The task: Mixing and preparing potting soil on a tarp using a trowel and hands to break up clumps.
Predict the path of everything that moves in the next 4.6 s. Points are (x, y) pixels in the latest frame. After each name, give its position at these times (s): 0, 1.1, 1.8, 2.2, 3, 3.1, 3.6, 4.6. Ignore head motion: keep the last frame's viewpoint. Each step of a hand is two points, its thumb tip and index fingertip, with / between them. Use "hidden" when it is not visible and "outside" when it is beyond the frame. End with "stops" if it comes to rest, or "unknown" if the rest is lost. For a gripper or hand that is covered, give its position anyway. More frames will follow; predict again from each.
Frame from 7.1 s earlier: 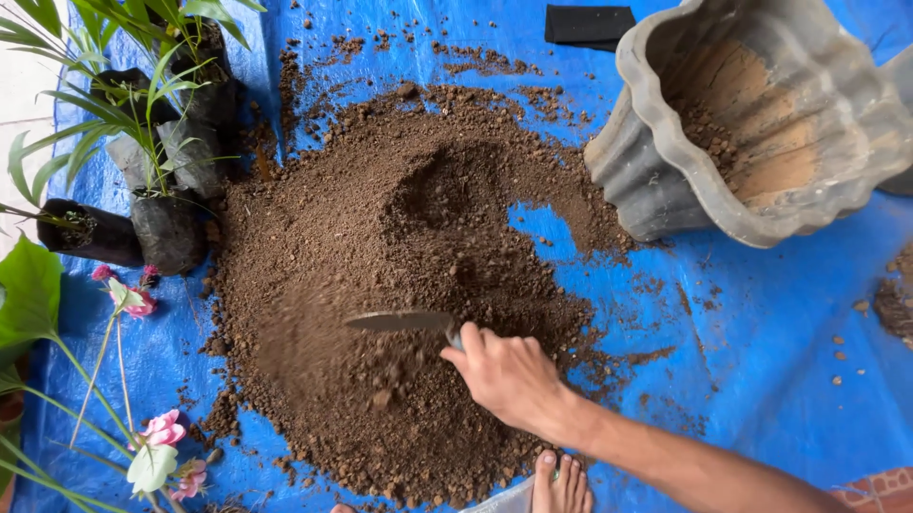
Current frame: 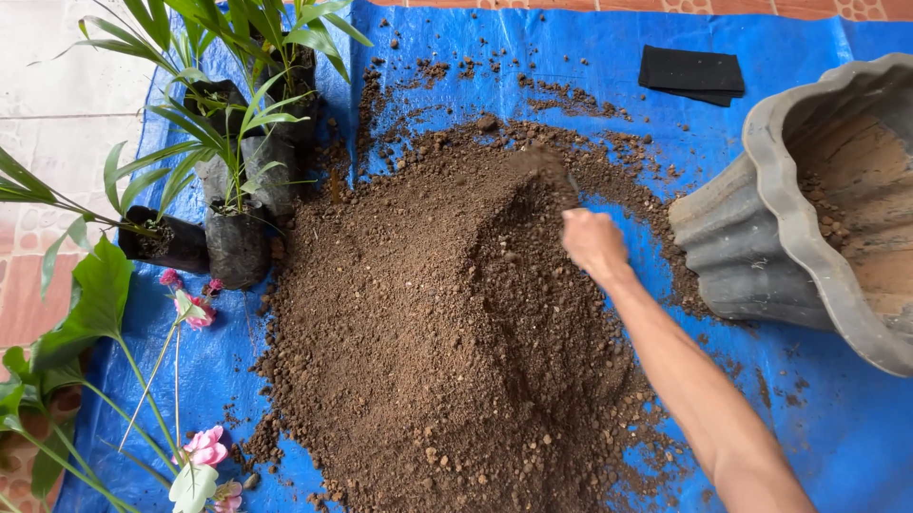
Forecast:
metal trowel with blue handle: (565, 192) (682, 425) (569, 355) (704, 354) (597, 390) stops
right hand: (561, 223)/(564, 244) (690, 461)/(675, 456) (585, 383)/(595, 382) (708, 385)/(704, 374) (596, 408)/(596, 398) (595, 407)/(600, 388) stops

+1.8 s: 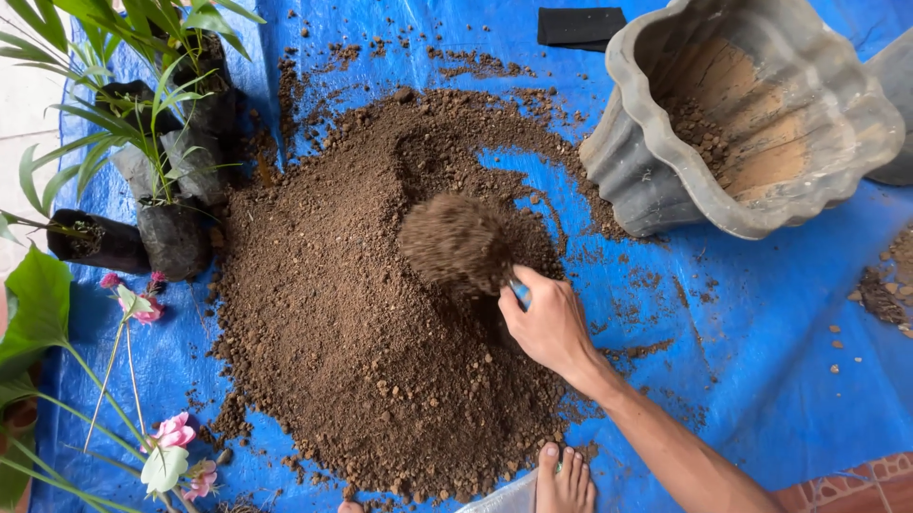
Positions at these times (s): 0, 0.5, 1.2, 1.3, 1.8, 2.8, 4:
metal trowel with blue handle: (488, 266) (614, 258) (537, 315) (537, 315) (538, 315) (540, 318) (545, 331)
left hand: (547, 442)/(574, 457) (549, 446)/(577, 457) (543, 449)/(579, 449) (540, 451)/(578, 451) (536, 485)/(574, 455) (543, 447)/(577, 446) (549, 446)/(573, 457)
right hand: (504, 287)/(515, 286) (619, 283)/(618, 277) (538, 330)/(538, 322) (537, 329)/(541, 314) (538, 329)/(543, 312) (538, 331)/(547, 313) (567, 277)/(566, 270)

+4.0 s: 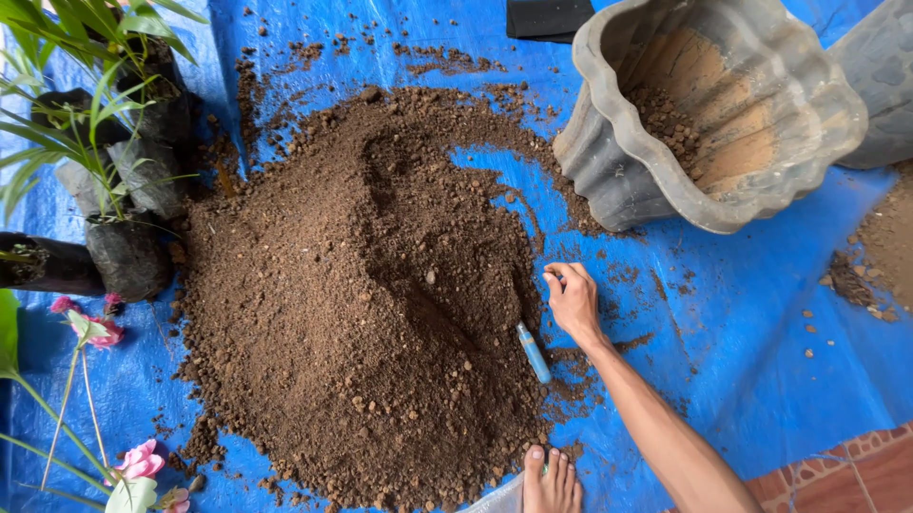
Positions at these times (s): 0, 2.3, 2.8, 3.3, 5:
right hand: (545, 276)/(545, 269) (459, 279)/(458, 268) (582, 271)/(567, 259) (547, 342)/(546, 334) (482, 393)/(477, 385)

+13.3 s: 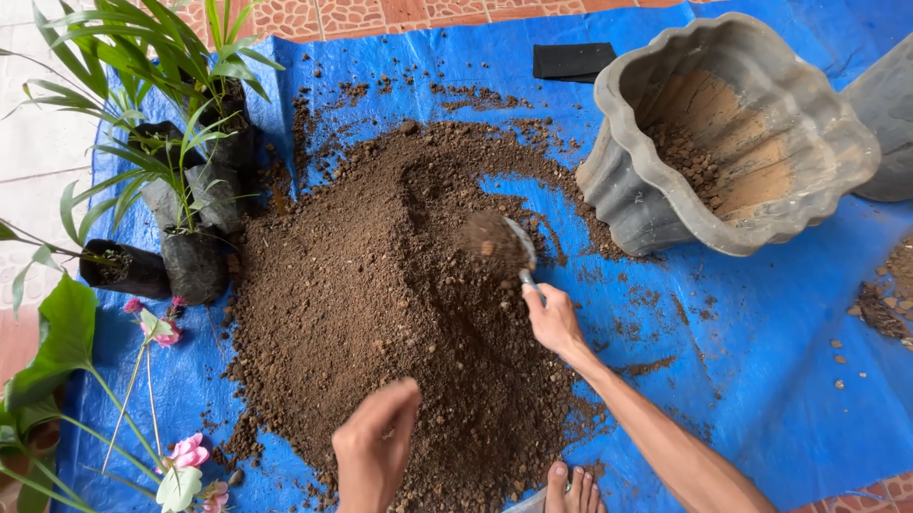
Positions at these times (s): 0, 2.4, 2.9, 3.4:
metal trowel with blue handle: (518, 261) (598, 339) (531, 310) (581, 299)
right hand: (527, 290)/(527, 306) (604, 364)/(596, 370) (542, 334)/(541, 344) (585, 318)/(576, 325)

